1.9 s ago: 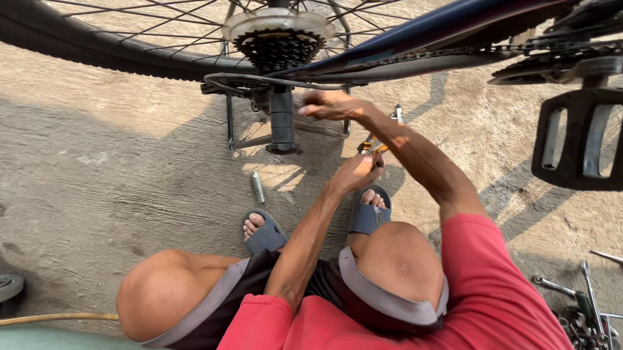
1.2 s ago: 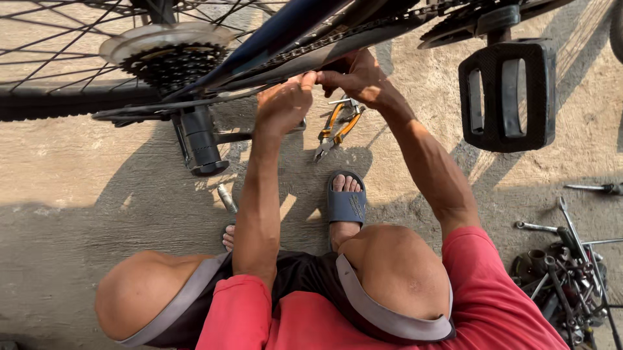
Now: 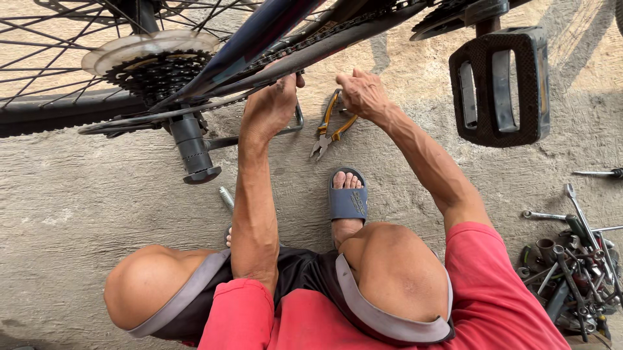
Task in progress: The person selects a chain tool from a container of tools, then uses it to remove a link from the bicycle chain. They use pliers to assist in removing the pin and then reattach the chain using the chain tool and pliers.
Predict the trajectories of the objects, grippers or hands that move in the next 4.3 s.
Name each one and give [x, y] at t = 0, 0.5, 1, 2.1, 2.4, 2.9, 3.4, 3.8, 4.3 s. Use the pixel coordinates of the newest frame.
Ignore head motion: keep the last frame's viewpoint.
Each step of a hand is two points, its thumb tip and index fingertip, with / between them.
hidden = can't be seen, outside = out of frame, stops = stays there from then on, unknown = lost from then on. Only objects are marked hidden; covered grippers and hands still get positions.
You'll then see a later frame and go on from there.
metal T-handle chain tool: [347, 104] [353, 107] [352, 108] [345, 98] [338, 100] [330, 113] stops
bicycle chain: [298, 73] [296, 77] [300, 73] [306, 72] [308, 75] [312, 86] [313, 78] [314, 73] [309, 72]
left hand: [291, 80]/[290, 78] [297, 86]/[300, 83] [297, 83]/[301, 82] [300, 79]/[298, 81] [300, 84]/[299, 83] [306, 92]/[304, 83] [310, 82]/[306, 77] [313, 84]/[310, 77] [308, 78]/[307, 71]
right hand: [347, 87]/[345, 85] [360, 91]/[364, 88] [352, 109]/[357, 96] [347, 97]/[348, 92] [331, 101]/[339, 97] [316, 93]/[315, 93] [316, 80]/[316, 82] [318, 81]/[327, 88] [314, 71]/[316, 94]

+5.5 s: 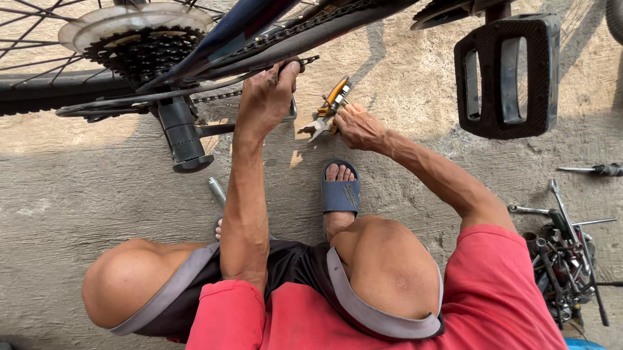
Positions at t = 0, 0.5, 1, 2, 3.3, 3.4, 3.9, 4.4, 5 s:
orange-handled pliers: [327, 111] [351, 98] [323, 88] [324, 94] [389, 70] stops
bicycle chain: [305, 61] [305, 64] [300, 64] [304, 69] [305, 71] [308, 70] [312, 71] [311, 69] [309, 76]
left hand: [294, 67]/[295, 83] [297, 72]/[297, 66] [291, 65]/[295, 92] [297, 74]/[295, 63] [301, 74]/[296, 68] [304, 74]/[302, 73] [306, 74]/[305, 76] [306, 71]/[305, 74] [309, 78]/[303, 85]
right hand: [339, 125]/[344, 124] [361, 121]/[345, 104] [308, 113]/[310, 89] [321, 123]/[319, 119] [314, 77]/[314, 70] [315, 75]/[321, 71] [321, 74]/[319, 71] [316, 73]/[330, 83] [317, 80]/[317, 72]

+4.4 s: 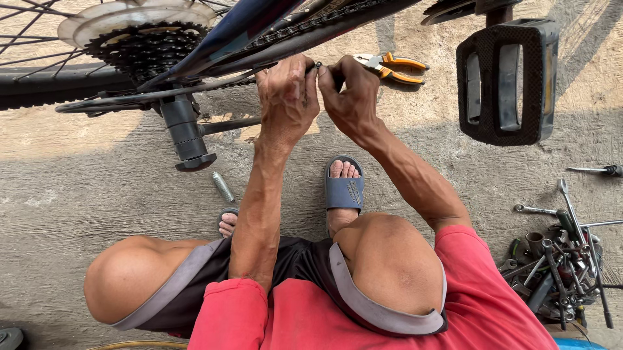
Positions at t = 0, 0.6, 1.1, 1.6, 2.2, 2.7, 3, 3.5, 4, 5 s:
orange-handled pliers: [389, 68] [389, 68] [377, 63] [367, 69] [356, 68] [360, 79] [358, 87] [354, 80] [358, 81] [392, 70]
bicycle chain: [317, 65] [315, 73] [313, 66] [309, 65] [310, 66] [320, 77] [322, 70] [317, 78] [317, 83] [301, 67]
left hand: [312, 68]/[312, 71] [315, 75]/[309, 82] [305, 68]/[303, 70] [301, 67]/[300, 69] [303, 69]/[302, 74] [314, 76]/[309, 81] [310, 71]/[309, 76] [310, 80]/[309, 77] [316, 87]/[310, 89] [303, 65]/[305, 62]
right hand: [323, 69]/[336, 80] [323, 77]/[324, 69] [376, 72]/[386, 52] [371, 91]/[381, 78] [382, 71]/[392, 74] [376, 98]/[382, 84] [365, 110]/[367, 99] [358, 104]/[360, 88] [374, 102]/[375, 85] [374, 88]/[378, 83]

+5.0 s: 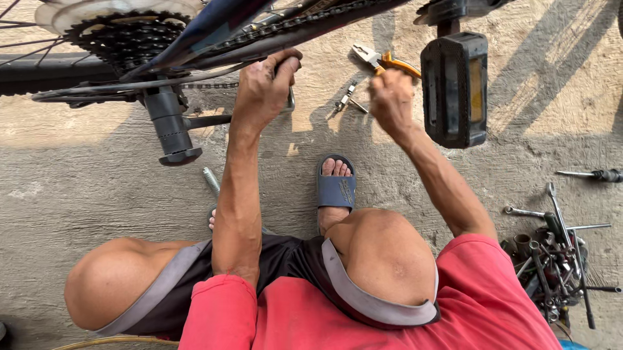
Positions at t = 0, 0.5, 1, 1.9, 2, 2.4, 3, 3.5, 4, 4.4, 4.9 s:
metal T-handle chain tool: [347, 100] [347, 98] [305, 86] [302, 77] [300, 78] [300, 78] [304, 71] [297, 70] [305, 72] stops
bicycle chain: [292, 64] [297, 66] [298, 56] [305, 63] [305, 65] [304, 59] [298, 50] [301, 54] [301, 53] stops
left hand: [294, 62]/[296, 59] [298, 67]/[303, 61] [294, 62]/[299, 59] [299, 69]/[299, 69] [303, 68]/[302, 64] [302, 64]/[295, 52] [295, 51]/[279, 26] [292, 48]/[283, 27] [296, 57]/[287, 31] [307, 56]/[297, 34] [300, 53]/[292, 32]
right hand: [366, 87]/[371, 83] [337, 98]/[353, 103] [320, 86]/[320, 83] [312, 84]/[317, 79] [311, 85]/[315, 79] [306, 95]/[317, 78] [311, 90]/[310, 71] [299, 97]/[306, 80] [326, 83]/[324, 75] [334, 78]/[342, 65] [329, 92]/[327, 67]

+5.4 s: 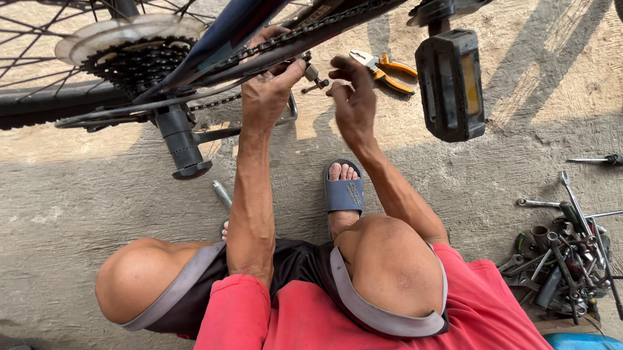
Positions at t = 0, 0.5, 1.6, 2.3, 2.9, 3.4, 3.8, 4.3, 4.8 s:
metal T-handle chain tool: [312, 75] [314, 73] [306, 72] [305, 72] [308, 76] [310, 80] [318, 74] [324, 94] [331, 92]
bicycle chain: [303, 58] [303, 57] [296, 61] [294, 66] [296, 74] [299, 74] [305, 70] [312, 76] [321, 91]
left hand: [305, 61]/[295, 42] [301, 61]/[286, 34] [293, 53]/[290, 44] [292, 57]/[281, 42] [291, 57]/[292, 43] [303, 54]/[296, 48] [304, 63]/[305, 51] [308, 75]/[310, 77] [316, 91]/[313, 94]
right hand: [329, 85]/[332, 62] [318, 83]/[318, 73] [307, 89]/[317, 70] [323, 84]/[310, 78] [323, 74]/[320, 75] [321, 77]/[352, 56] [314, 84]/[317, 71] [321, 94]/[325, 91] [326, 91]/[323, 85]

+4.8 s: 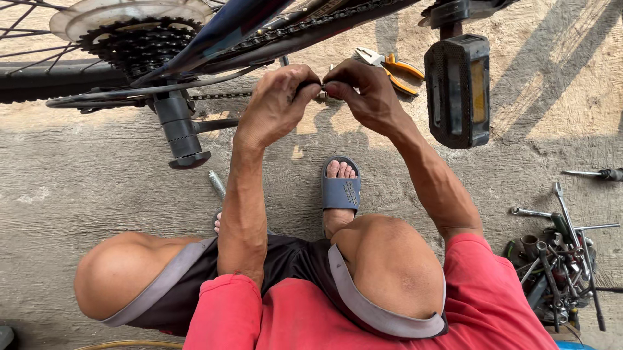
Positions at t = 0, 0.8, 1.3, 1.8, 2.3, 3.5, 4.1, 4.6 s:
orange-handled pliers: [393, 71] [378, 78] [319, 81] [327, 92] [330, 109] [354, 83] [356, 90] [365, 83]
bicycle chain: [322, 87] [308, 59] [306, 59] [309, 59] [312, 72] [316, 84] [319, 90] [310, 74]
left hand: [318, 87]/[314, 90] [294, 59]/[302, 72] [291, 58]/[299, 80] [299, 67]/[301, 75] [304, 75]/[303, 87] [313, 85]/[308, 84] [317, 101]/[309, 96] [308, 74]/[305, 81]
right hand: [327, 87]/[325, 81] [364, 94]/[372, 98] [307, 108]/[308, 89] [319, 118]/[321, 115] [339, 135]/[319, 127] [352, 106]/[357, 94] [372, 102]/[372, 86] [366, 100]/[370, 82]

